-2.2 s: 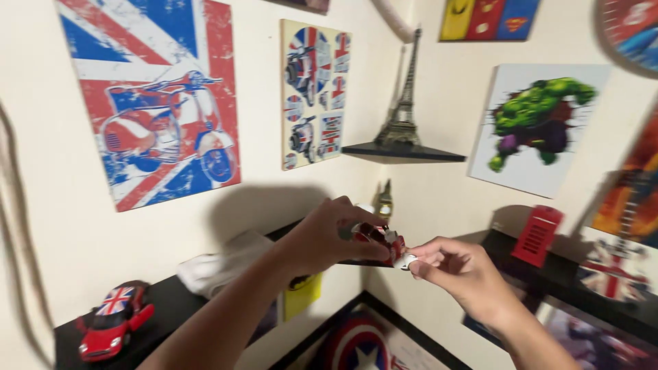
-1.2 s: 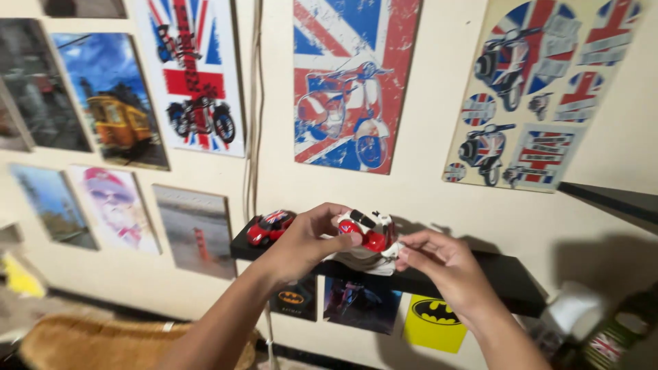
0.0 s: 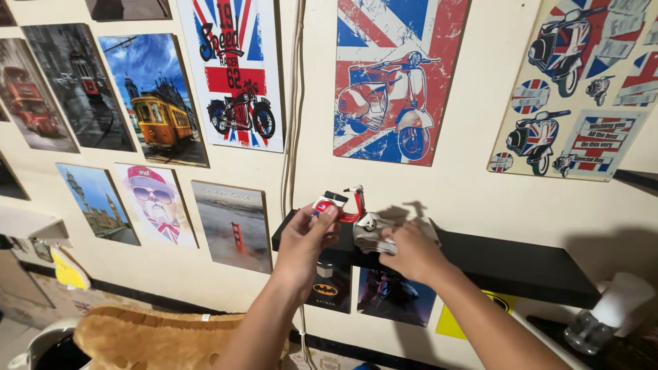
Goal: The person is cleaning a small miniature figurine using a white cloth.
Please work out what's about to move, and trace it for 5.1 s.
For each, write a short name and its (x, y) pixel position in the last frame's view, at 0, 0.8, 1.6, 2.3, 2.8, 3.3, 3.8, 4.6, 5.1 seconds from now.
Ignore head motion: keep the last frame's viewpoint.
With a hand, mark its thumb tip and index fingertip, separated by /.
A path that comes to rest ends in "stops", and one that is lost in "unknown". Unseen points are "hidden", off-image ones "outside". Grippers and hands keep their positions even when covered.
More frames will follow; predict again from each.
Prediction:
red and white miniature scooter: (344, 210) (427, 239) (647, 367) (600, 347) (606, 351) (605, 338) (583, 336) (525, 293) (396, 255)
white cloth with dark stripes: (389, 235) (500, 242) outside outside outside outside outside (555, 343) (431, 348)
left hand: (332, 211)/(332, 210) (411, 235)/(418, 236) outside/(637, 348) outside/(592, 325) outside/(599, 335) (602, 366)/(592, 319) (580, 362)/(575, 317) (525, 319)/(517, 281) (388, 264)/(379, 237)
right hand: (383, 258)/(382, 239) (553, 230)/(550, 248) outside outside outside outside outside/(642, 367) (563, 333)/(585, 326) (482, 298)/(494, 285)

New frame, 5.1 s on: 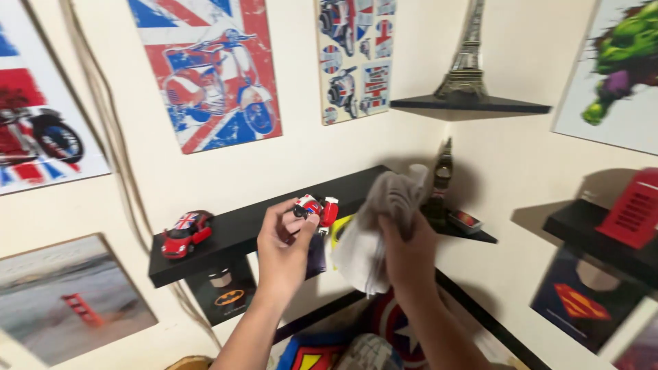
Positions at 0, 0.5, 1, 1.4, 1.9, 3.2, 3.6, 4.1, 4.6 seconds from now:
red and white miniature scooter: (317, 211) (272, 227) (214, 286) outside outside hidden hidden hidden hidden
white cloth with dark stripes: (378, 228) (311, 246) (262, 282) (192, 363) outside hidden hidden hidden hidden
left hand: (313, 219)/(299, 202) (278, 237)/(263, 229) (212, 298)/(192, 293) outside outside unknown
right hand: (383, 216)/(386, 206) (308, 257)/(316, 241) (254, 276)/(255, 256) outside/(180, 338) outside unknown

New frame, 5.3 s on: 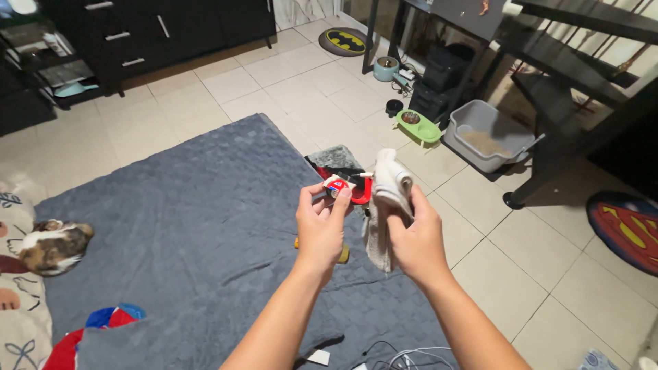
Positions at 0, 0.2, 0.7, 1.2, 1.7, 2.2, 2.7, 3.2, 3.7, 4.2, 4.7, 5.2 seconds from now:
red and white miniature scooter: (347, 189) (325, 195) (278, 196) (240, 183) (184, 210) (101, 269) outside outside outside outside outside outside
white cloth with dark stripes: (386, 203) (362, 208) (311, 212) (280, 185) (239, 208) (170, 250) (101, 369) outside outside outside outside outside
left hand: (346, 190)/(333, 185) (318, 195)/(309, 191) (274, 197)/(268, 195) (233, 186)/(225, 179) (178, 213)/(168, 211) (92, 274)/(84, 272) outside outside outside outside outside outside
right hand: (391, 211)/(387, 184) (371, 211)/(370, 188) (316, 222)/(316, 207) (283, 183)/(275, 160) (253, 211)/(224, 173) (190, 257)/(171, 237) (95, 354)/(81, 327) outside/(123, 368) outside outside outside outside

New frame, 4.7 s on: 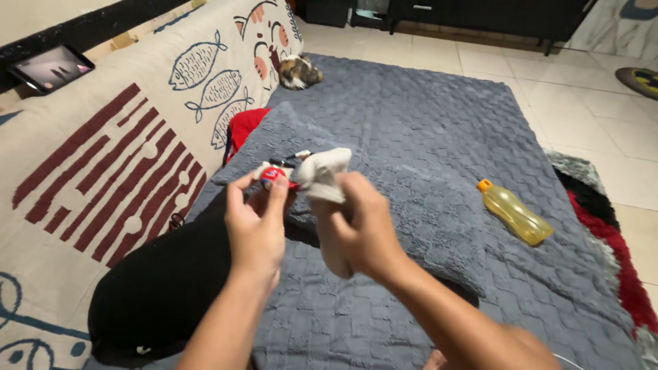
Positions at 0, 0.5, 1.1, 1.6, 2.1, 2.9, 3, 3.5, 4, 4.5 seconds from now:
red and white miniature scooter: (282, 176) (292, 170) (293, 205) (305, 203) (301, 205) (305, 204) (296, 201) (292, 226) (307, 251) (316, 236)
white cloth with dark stripes: (326, 197) (335, 187) (334, 210) (342, 239) (337, 222) (347, 219) (337, 234) (360, 205) (323, 226) (338, 216)
left hand: (278, 180)/(267, 172) (290, 173)/(277, 168) (291, 208)/(280, 202) (306, 209)/(297, 201) (299, 210)/(290, 201) (306, 209)/(294, 202) (297, 206)/(283, 198) (281, 207)/(300, 214) (308, 221)/(324, 215) (308, 214)/(326, 215)
right hand: (326, 205)/(327, 190) (340, 194)/(338, 178) (342, 217)/(339, 197) (348, 245)/(342, 216) (346, 217)/(340, 188) (353, 220)/(347, 202) (343, 236)/(336, 215) (369, 214)/(362, 203) (333, 239)/(327, 220) (344, 219)/(339, 203)

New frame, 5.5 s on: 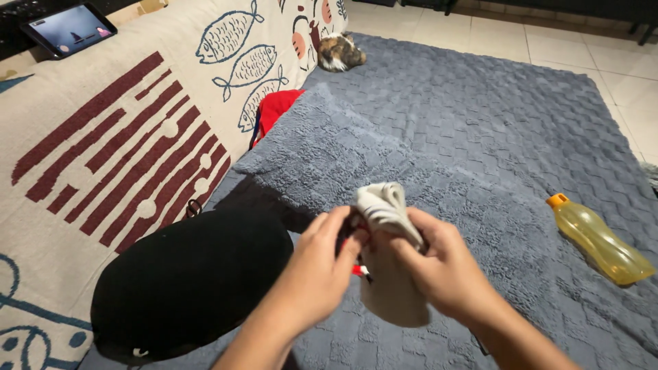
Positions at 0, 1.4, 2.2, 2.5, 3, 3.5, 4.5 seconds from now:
red and white miniature scooter: (359, 250) (364, 248) (341, 256) (344, 256) (355, 251) (337, 236) (341, 250)
white cloth with dark stripes: (389, 247) (392, 243) (376, 240) (376, 249) (384, 246) (387, 253) (378, 241)
left hand: (360, 234)/(358, 218) (367, 235)/(360, 212) (336, 211)/(358, 206) (344, 242)/(357, 212) (341, 219)/(364, 210) (301, 193)/(352, 216) (327, 218)/(349, 220)
right hand: (390, 243)/(378, 224) (387, 231)/(379, 214) (381, 254)/(374, 229) (376, 258)/(368, 236) (383, 234)/(380, 220) (389, 234)/(386, 218) (382, 253)/(381, 234)

